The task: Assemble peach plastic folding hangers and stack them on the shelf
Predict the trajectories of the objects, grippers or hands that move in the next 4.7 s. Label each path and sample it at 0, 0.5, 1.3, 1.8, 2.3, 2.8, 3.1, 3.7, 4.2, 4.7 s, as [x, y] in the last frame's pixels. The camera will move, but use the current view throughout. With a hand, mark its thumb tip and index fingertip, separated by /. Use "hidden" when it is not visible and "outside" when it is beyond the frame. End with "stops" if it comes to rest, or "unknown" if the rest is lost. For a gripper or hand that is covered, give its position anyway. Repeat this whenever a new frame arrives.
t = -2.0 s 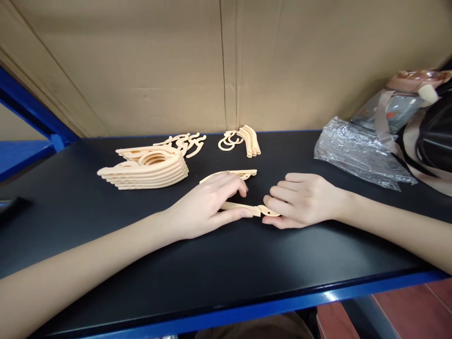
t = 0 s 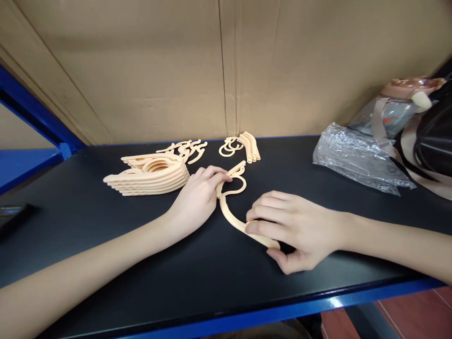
peach folding hanger: [230, 209] [248, 198] [247, 201] [241, 198] [247, 193] stops
left hand: [216, 183]/[233, 183] [225, 190]/[239, 188] [251, 223]/[245, 180] [246, 218]/[244, 180] [247, 213]/[248, 176] [248, 213]/[246, 171] [245, 211]/[235, 191] [245, 211]/[238, 187] [249, 214]/[246, 171] [249, 216]/[250, 169]
right hand: [268, 249]/[250, 237] [270, 200]/[255, 192] [259, 223]/[250, 194] [261, 206]/[253, 182] [261, 187]/[261, 197] [263, 184]/[259, 193] [262, 184]/[258, 192] [261, 187]/[258, 194] [263, 188]/[254, 188] [263, 189]/[251, 186]

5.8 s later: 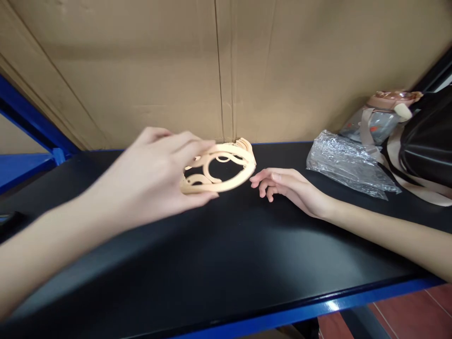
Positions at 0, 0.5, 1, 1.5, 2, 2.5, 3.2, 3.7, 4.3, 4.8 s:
peach folding hanger: [215, 169] [138, 160] [144, 169] [146, 170] [146, 170] [145, 170] [145, 170] [145, 170] [145, 170] [141, 171]
left hand: [217, 187]/[216, 148] [131, 171]/[135, 149] [140, 178]/[145, 158] [133, 186]/[139, 153] [131, 184]/[137, 153] [129, 185]/[137, 154] [132, 176]/[142, 159] [128, 186]/[139, 157] [126, 189]/[136, 153] [188, 183]/[194, 165]
right hand: [269, 175]/[254, 184] [260, 186]/[250, 194] [258, 188]/[249, 196] [257, 190]/[248, 198] [256, 193]/[249, 199] [256, 194]/[249, 200] [256, 194]/[249, 200] [256, 196]/[248, 200] [257, 196]/[249, 201] [253, 195]/[246, 200]

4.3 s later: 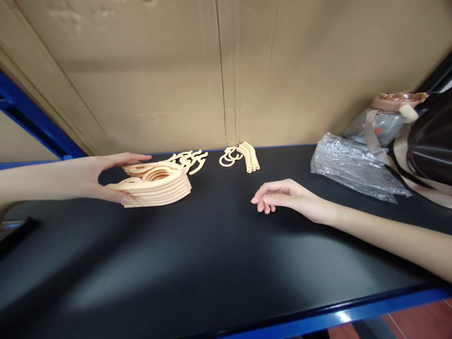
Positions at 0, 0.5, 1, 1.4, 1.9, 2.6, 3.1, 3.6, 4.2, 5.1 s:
peach hanger end piece: hidden hidden [197, 165] [197, 165] [201, 165] [243, 218] [240, 226] [243, 223] [238, 212] [238, 211]
peach hanger end piece: hidden hidden hidden hidden [195, 162] [228, 213] [236, 220] [237, 224] [233, 213] [232, 211]
left hand: [134, 194]/[143, 159] [195, 189]/[199, 171] [229, 234]/[241, 213] [228, 235]/[242, 214] [226, 234]/[242, 212] [215, 237]/[235, 237] [226, 239]/[238, 238] [235, 243]/[241, 225] [233, 228]/[239, 206] [225, 217]/[231, 203]
right hand: [262, 201]/[254, 205] [258, 200]/[252, 204] [254, 205]/[247, 208] [221, 158]/[211, 158] [204, 154]/[200, 158] [235, 197]/[224, 202] [239, 203]/[235, 203] [241, 203]/[234, 203] [244, 186]/[236, 187] [236, 161]/[237, 163]

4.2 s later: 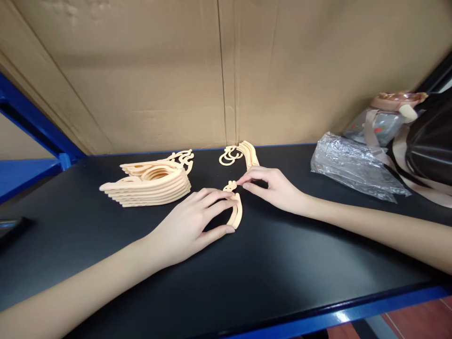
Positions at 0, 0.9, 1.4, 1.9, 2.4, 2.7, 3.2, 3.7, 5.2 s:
peach hanger end piece: [239, 211] [239, 211] [239, 211] [239, 211] [239, 211] [239, 211] [239, 211] [239, 211] [246, 235]
peach hanger end piece: [234, 212] [233, 211] [233, 211] [233, 211] [233, 211] [233, 211] [233, 211] [233, 211] [240, 234]
peach hanger hook: [225, 163] [225, 163] [219, 161] [235, 178] [249, 207] [251, 213] stops
grooved peach hanger arm: hidden hidden hidden hidden hidden hidden [252, 158] [256, 158] [230, 186]
grooved peach hanger arm: hidden hidden hidden hidden hidden hidden [255, 157] [260, 157] [231, 183]
left hand: [234, 227]/[240, 205] [226, 216]/[232, 202] [224, 216]/[232, 203] [224, 216]/[232, 205] [224, 215]/[232, 204] [224, 216]/[232, 205] [223, 216]/[232, 207] [224, 217]/[231, 207] [232, 274]/[251, 222]
right hand: [244, 185]/[237, 187] [237, 160]/[238, 162] [223, 163]/[226, 166] [249, 184]/[252, 187] [264, 210]/[266, 217] [254, 187]/[256, 185] [248, 152]/[253, 149] [252, 153]/[254, 155] [238, 184]/[237, 181]

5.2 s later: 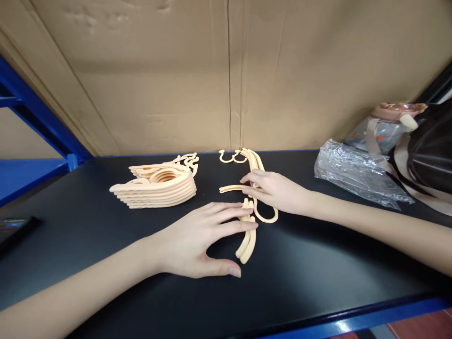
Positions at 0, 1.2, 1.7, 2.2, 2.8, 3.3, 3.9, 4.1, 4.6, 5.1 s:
peach hanger end piece: [252, 238] [255, 241] [255, 241] [255, 241] [247, 240] [227, 242] [216, 242] [210, 246] [209, 252] [209, 252]
peach hanger end piece: [246, 237] [249, 237] [249, 237] [249, 237] [240, 240] [214, 243] hidden hidden hidden hidden
peach hanger hook: [261, 218] [261, 218] [261, 218] [261, 218] [271, 230] [274, 186] [272, 170] [270, 171] [274, 166] [284, 162]
grooved peach hanger arm: [237, 189] [245, 190] [251, 190] [252, 190] [251, 190] [251, 190] [251, 190] [251, 190] [251, 190] [255, 190]
grooved peach hanger arm: [237, 186] [243, 185] [250, 185] stops
left hand: [240, 277]/[257, 226] [233, 217]/[231, 204] [233, 215]/[231, 198] [233, 215]/[232, 198] [242, 281]/[256, 234] [237, 260]/[237, 230] [232, 241]/[228, 227] [230, 242]/[222, 226] [225, 208]/[225, 201] [236, 201]/[233, 192]
right hand: [244, 187]/[242, 184] [266, 197]/[256, 195] [266, 197]/[259, 191] [267, 196]/[259, 191] [269, 212]/[263, 213] [281, 186]/[279, 191] [282, 174]/[269, 177] [284, 174]/[269, 178] [273, 185]/[267, 170] [274, 185]/[269, 171]

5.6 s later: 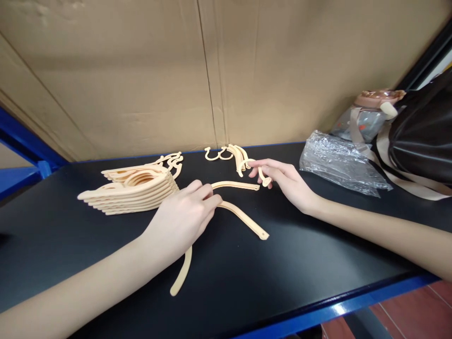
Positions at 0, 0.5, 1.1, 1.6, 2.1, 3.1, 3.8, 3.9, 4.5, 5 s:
peach hanger hook: [258, 167] [250, 172] [248, 176] [251, 183] [248, 186] stops
grooved peach hanger arm: [241, 214] [211, 210] [221, 233] [200, 203] [215, 215] [217, 222] [218, 223] [219, 221] stops
left hand: [214, 202]/[216, 206] [230, 227]/[231, 222] [237, 242]/[253, 231] [224, 213]/[225, 212] [228, 215]/[227, 216] [234, 224]/[232, 226] [237, 225]/[233, 226] [235, 222]/[236, 214] [234, 223]/[243, 209] [233, 223]/[242, 214]
right hand: [261, 167]/[247, 167] [254, 179]/[245, 178] [251, 189]/[245, 187] [249, 203]/[245, 195] [250, 207]/[244, 201] [252, 201]/[243, 192] [250, 205]/[242, 204] stops

